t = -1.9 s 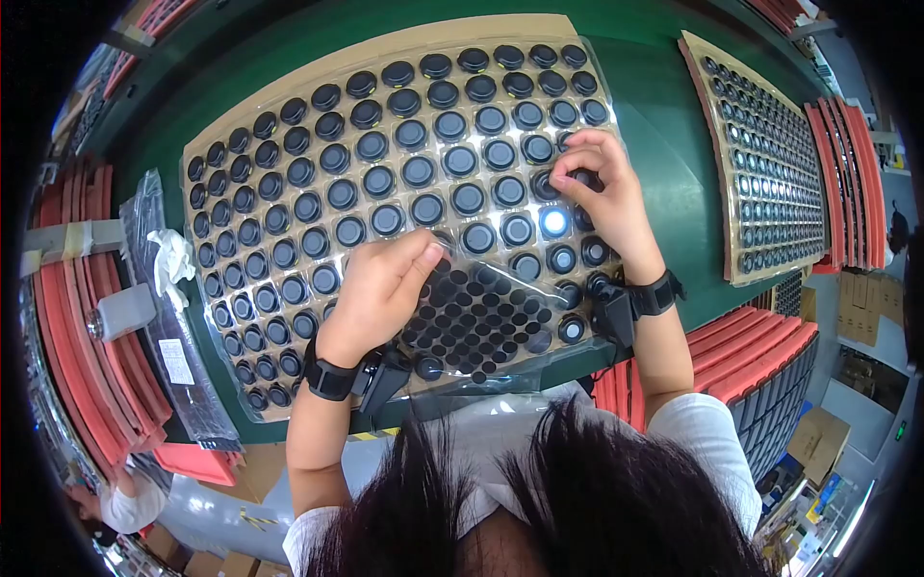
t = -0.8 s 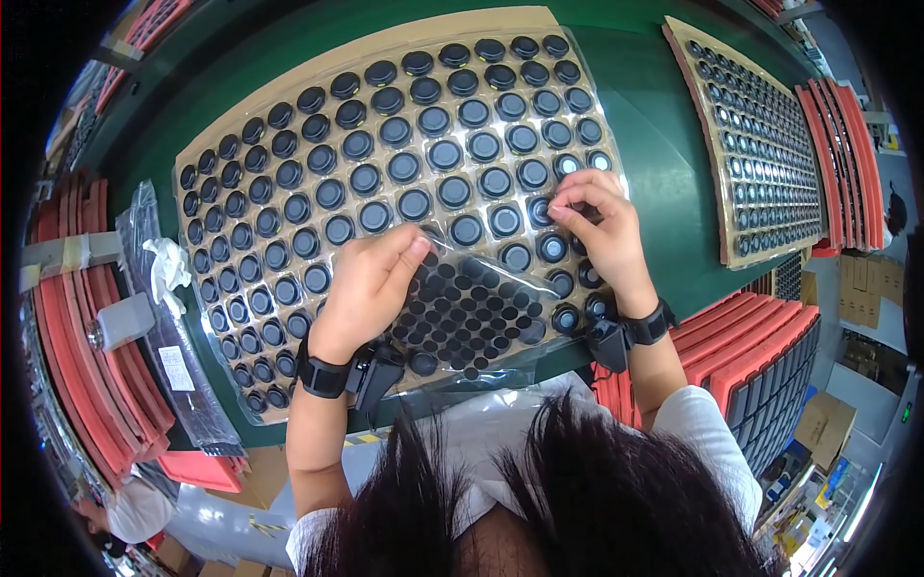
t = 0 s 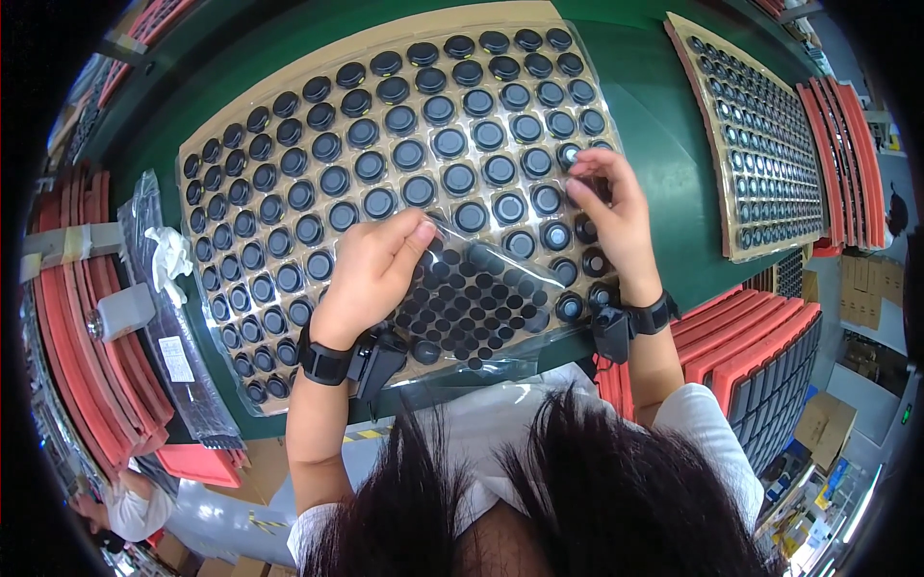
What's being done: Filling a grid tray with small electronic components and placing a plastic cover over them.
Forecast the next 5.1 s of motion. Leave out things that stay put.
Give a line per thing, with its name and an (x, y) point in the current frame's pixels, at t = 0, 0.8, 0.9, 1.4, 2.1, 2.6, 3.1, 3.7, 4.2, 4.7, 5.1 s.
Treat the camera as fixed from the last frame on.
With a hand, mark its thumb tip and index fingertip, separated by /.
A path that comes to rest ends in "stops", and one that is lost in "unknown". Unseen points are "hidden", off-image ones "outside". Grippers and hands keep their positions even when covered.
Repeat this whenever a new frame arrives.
clear plastic sheet of black round pads: (468, 303) (449, 275) (452, 291) (457, 302) stops
left hand: (427, 227)/(422, 239) (415, 194)/(409, 193) (425, 197)/(415, 181) (448, 250)/(439, 238) (447, 249)/(435, 244) (447, 248)/(432, 242) (449, 251)/(435, 244) stops
right hand: (565, 188)/(571, 162) (496, 248)/(497, 209) (495, 248)/(495, 214) (480, 252)/(476, 227) (478, 249)/(485, 231) (477, 250)/(488, 229) (478, 245)/(485, 227) (478, 250)/(476, 225) (473, 247)/(470, 230) (472, 250)/(471, 234) (473, 251)/(475, 237)

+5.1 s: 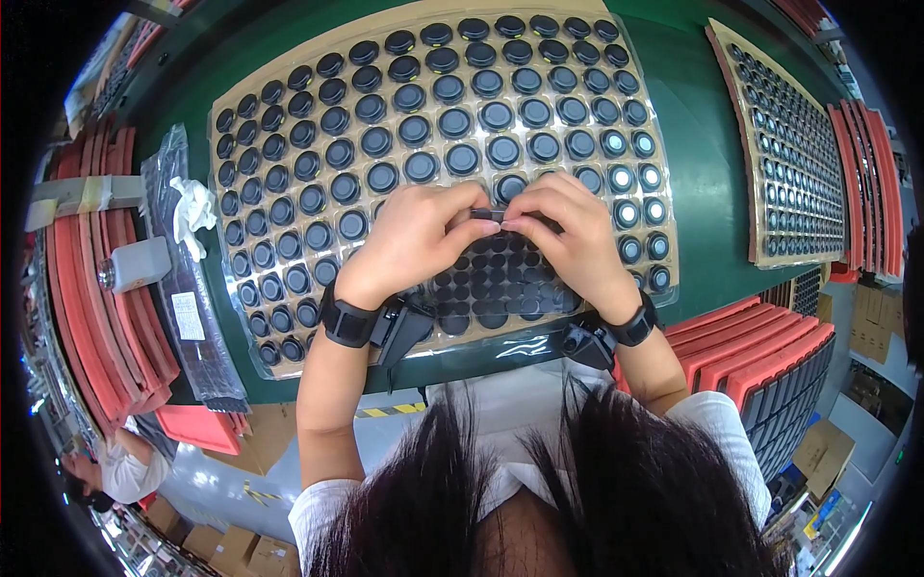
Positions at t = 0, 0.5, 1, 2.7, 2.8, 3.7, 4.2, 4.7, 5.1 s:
right hand: (512, 225)/(516, 210) (516, 223)/(521, 210) (508, 226)/(503, 170) (514, 228)/(504, 182) (512, 229)/(504, 181) (506, 226)/(501, 184) (512, 222)/(506, 188) (511, 223)/(519, 197) (511, 226)/(521, 203)

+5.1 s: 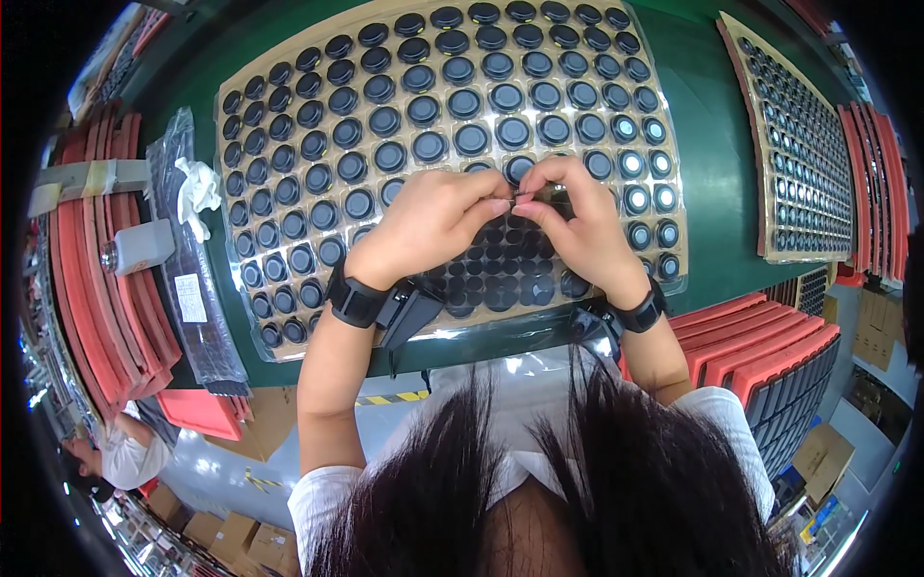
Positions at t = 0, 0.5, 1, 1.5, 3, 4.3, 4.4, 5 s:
left hand: (504, 206)/(500, 199) (503, 210)/(500, 201) (497, 202)/(496, 195) (485, 188)/(491, 181) (489, 196)/(491, 187) (495, 209)/(489, 200) (495, 209)/(488, 201) (505, 214)/(491, 200)
right hand: (520, 208)/(530, 184) (519, 212)/(534, 188) (520, 220)/(539, 187) (521, 208)/(534, 128) (516, 209)/(509, 158) (522, 208)/(515, 153) (522, 209)/(513, 156) (524, 203)/(512, 162)

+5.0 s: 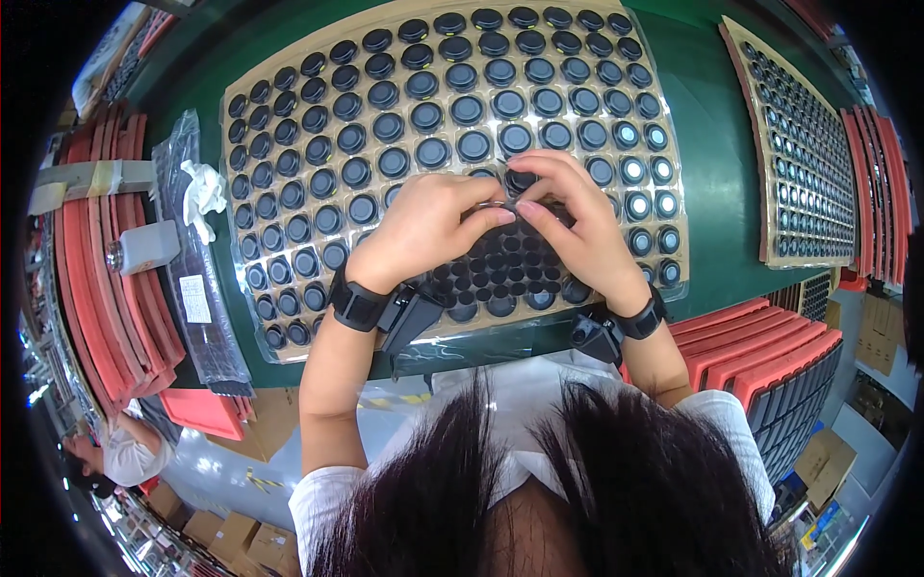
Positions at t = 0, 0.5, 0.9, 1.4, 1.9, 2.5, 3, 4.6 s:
clear plastic sheet of black round pads: (495, 265) (495, 269) (496, 271) (489, 270) (489, 271) (492, 273) (495, 271) (453, 242)
left hand: (507, 220)/(493, 206) (507, 221)/(499, 203) (501, 212)/(497, 201) (495, 212)/(489, 206) (497, 220)/(498, 210) (500, 230)/(508, 217) (503, 234)/(512, 221) (452, 187)/(445, 179)
right hand: (526, 209)/(515, 168) (527, 207)/(515, 170) (526, 212)/(511, 177) (520, 219)/(513, 173) (519, 226)/(517, 160) (529, 235)/(513, 162) (538, 230)/(515, 160) (615, 215)/(636, 151)

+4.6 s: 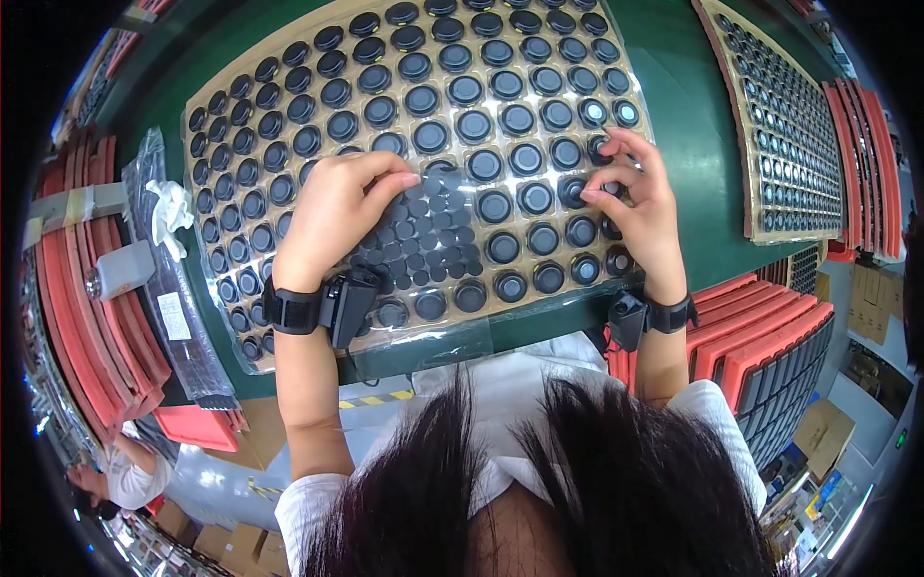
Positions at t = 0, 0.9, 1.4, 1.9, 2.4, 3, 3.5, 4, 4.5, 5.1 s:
right hand: (587, 197)/(605, 129) (607, 258)/(625, 216) (598, 271)/(624, 239) (594, 269)/(619, 244) (590, 268)/(597, 255) (525, 292)/(526, 283) (525, 290)/(528, 283) (522, 278)/(531, 243) (503, 243)/(514, 212) (518, 245)/(519, 218)

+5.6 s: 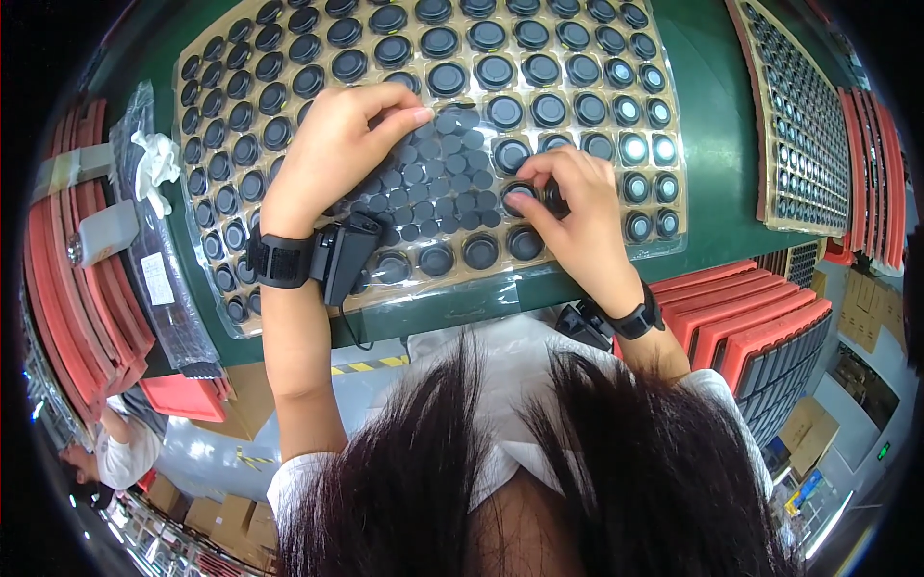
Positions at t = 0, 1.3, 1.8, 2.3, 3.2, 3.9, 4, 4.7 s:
right hand: (517, 200)/(526, 180) (522, 217)/(516, 178) (536, 206)/(530, 197) (547, 204)/(524, 196) (528, 203)/(521, 191) (541, 198)/(524, 198) stops

